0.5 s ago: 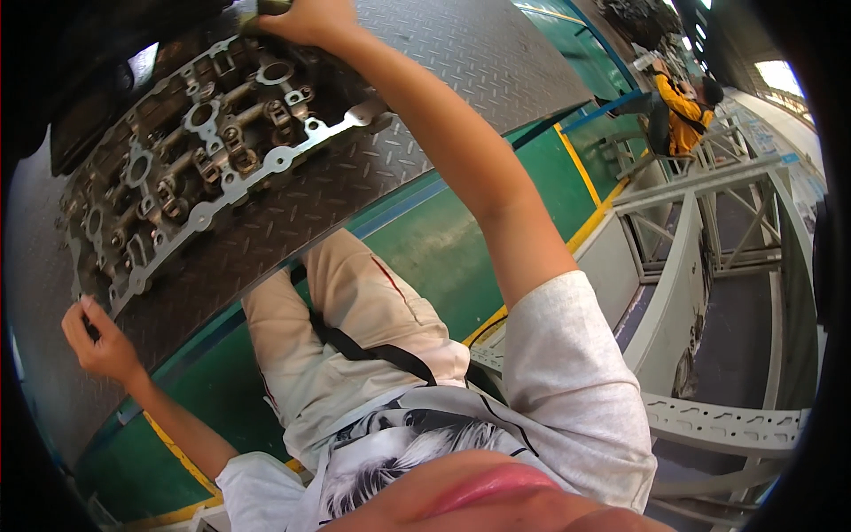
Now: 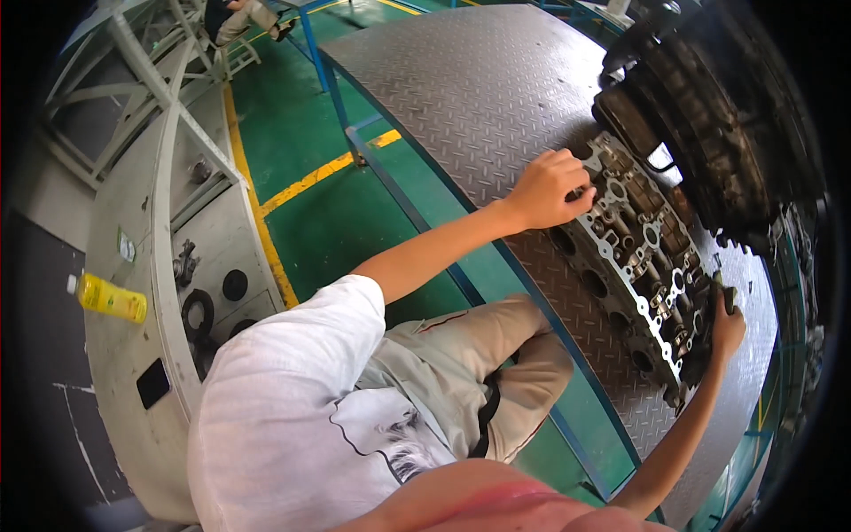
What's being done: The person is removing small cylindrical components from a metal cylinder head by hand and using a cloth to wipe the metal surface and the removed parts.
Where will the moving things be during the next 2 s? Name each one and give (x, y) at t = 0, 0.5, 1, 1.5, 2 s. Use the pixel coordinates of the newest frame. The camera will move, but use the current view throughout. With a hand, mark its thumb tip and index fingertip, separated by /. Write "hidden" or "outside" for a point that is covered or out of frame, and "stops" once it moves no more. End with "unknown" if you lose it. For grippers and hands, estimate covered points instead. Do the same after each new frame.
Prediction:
left hand: (592, 193)/(580, 190) (639, 204)/(639, 189) (639, 211)/(653, 203) (644, 203)/(655, 211) (649, 223)/(655, 216)

